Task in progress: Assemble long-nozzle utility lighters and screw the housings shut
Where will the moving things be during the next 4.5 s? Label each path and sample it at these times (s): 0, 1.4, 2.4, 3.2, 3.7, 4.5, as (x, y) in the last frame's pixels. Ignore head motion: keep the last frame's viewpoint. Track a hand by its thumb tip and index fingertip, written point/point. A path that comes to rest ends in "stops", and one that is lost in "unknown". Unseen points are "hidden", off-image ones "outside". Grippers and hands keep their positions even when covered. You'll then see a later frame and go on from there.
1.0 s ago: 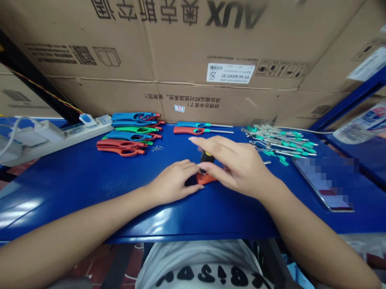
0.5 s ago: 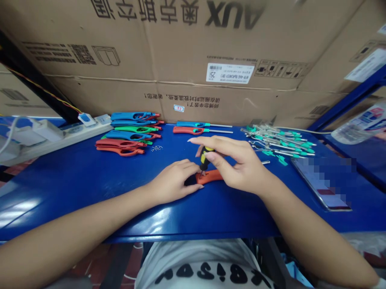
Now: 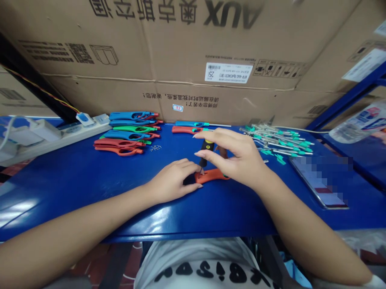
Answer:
orange long-nozzle lighter: (214, 174) (208, 177) (201, 139) (204, 135) (206, 134) (198, 136)
black and yellow screwdriver: (206, 154) (212, 155) (247, 146) (243, 147) (243, 147) (248, 145)
blue housing half, cover: (131, 116) (131, 116) (131, 116) (131, 116) (131, 116) (141, 116)
blue housing half, base: (131, 114) (131, 114) (131, 114) (131, 114) (131, 114) (141, 112)
left hand: (201, 186)/(201, 177) (199, 185)/(202, 175) (185, 141)/(189, 140) (205, 139)/(201, 126) (205, 138)/(201, 126) (150, 117)/(140, 114)
right hand: (202, 153)/(193, 139) (196, 160)/(202, 152) (242, 147)/(240, 146) (238, 152)/(237, 148) (238, 152)/(237, 146) (244, 146)/(244, 143)

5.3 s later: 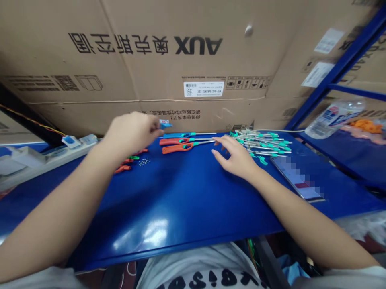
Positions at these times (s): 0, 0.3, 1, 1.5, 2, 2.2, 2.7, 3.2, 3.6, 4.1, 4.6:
blue housing half, cover: (162, 124) (213, 173) (198, 177) (194, 177) (195, 175) stops
blue housing half, base: (162, 122) (212, 171) (197, 175) (194, 173) (195, 168) (200, 160) (201, 192) (200, 193) (201, 191) stops
left hand: (159, 134)/(153, 133) (206, 179)/(202, 183) (189, 184)/(191, 172) (189, 183)/(190, 173) (186, 180)/(188, 168) (185, 179)/(186, 167) (178, 158)/(173, 142) (174, 150)/(174, 141) (174, 150)/(175, 146) (174, 149)/(175, 147) (175, 150)/(173, 149)
right hand: (214, 152)/(210, 143) (213, 178)/(206, 175) (212, 181)/(213, 177) (210, 181)/(213, 176) (209, 171)/(208, 171) (214, 154)/(212, 156) (211, 185)/(217, 183) (211, 185)/(215, 183) (213, 182)/(216, 182) (229, 148)/(229, 150) (253, 140)/(251, 135)

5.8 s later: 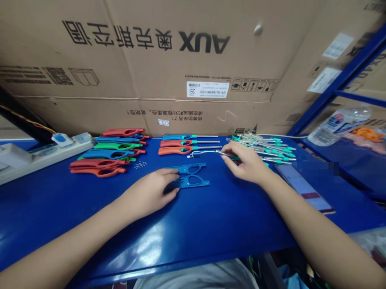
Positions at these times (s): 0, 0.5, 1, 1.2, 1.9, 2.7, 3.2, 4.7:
metal nozzle with igniter wires: (219, 152) (213, 167) (209, 179) (210, 180) (210, 184) stops
left hand: (179, 188)/(183, 178) (186, 181)/(184, 182) (181, 174)/(179, 172) (181, 175)/(181, 173) (182, 182)/(185, 182) (182, 182)/(187, 182) (183, 184)/(188, 183) (185, 187)/(189, 185)
right hand: (225, 157)/(222, 156) (215, 172)/(212, 169) (212, 182)/(208, 181) (213, 182)/(214, 181) (214, 184)/(214, 187) (215, 183)/(219, 190) (215, 183)/(220, 189) (202, 193)/(201, 188)

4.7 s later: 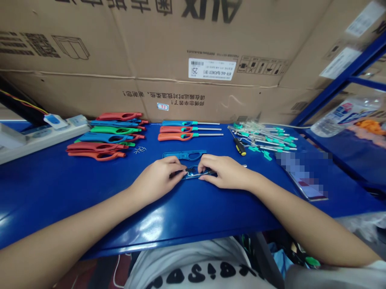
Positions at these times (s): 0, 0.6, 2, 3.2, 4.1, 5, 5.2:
metal nozzle with igniter wires: (208, 172) (199, 173) (202, 172) (203, 178) stops
left hand: (185, 172)/(189, 171) (184, 173)/(185, 174) (186, 181)/(186, 176) (190, 183)/(193, 176) (188, 181)/(191, 176) (187, 181)/(196, 180) (188, 181)/(196, 180)

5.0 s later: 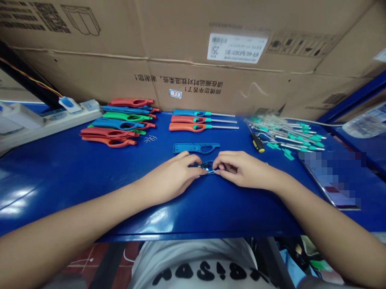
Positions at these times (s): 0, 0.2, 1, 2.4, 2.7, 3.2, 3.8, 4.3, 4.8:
metal nozzle with igniter wires: (215, 171) (215, 172) (216, 172) (217, 171) (217, 172) (229, 169) (241, 167) stops
small green plastic trigger: hidden hidden hidden hidden hidden hidden hidden (266, 141) (225, 158)
left hand: (199, 175)/(209, 175) (200, 175)/(208, 174) (199, 175)/(208, 174) (193, 176)/(207, 175) (192, 178)/(206, 175) (194, 177)/(208, 174) (200, 175)/(213, 165) (195, 176)/(211, 174) (201, 175)/(208, 173)
right hand: (217, 171)/(214, 171) (218, 172)/(215, 173) (219, 169)/(215, 173) (217, 170)/(217, 173) (217, 171)/(216, 173) (230, 164)/(224, 165) (275, 149)/(271, 145) (265, 138)/(268, 142) (233, 160)/(232, 157)

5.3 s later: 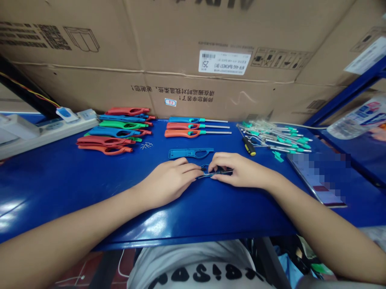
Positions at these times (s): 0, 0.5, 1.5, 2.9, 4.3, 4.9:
metal nozzle with igniter wires: (224, 172) (217, 175) (224, 173) (215, 173) (212, 175) (212, 174)
small green plastic trigger: (220, 169) (219, 167) (217, 163) (206, 170) stops
right hand: (215, 177)/(209, 174) (213, 181)/(213, 182) (220, 163)/(215, 158) (214, 171)/(213, 174) (214, 175)/(213, 178) (220, 174)/(217, 176)

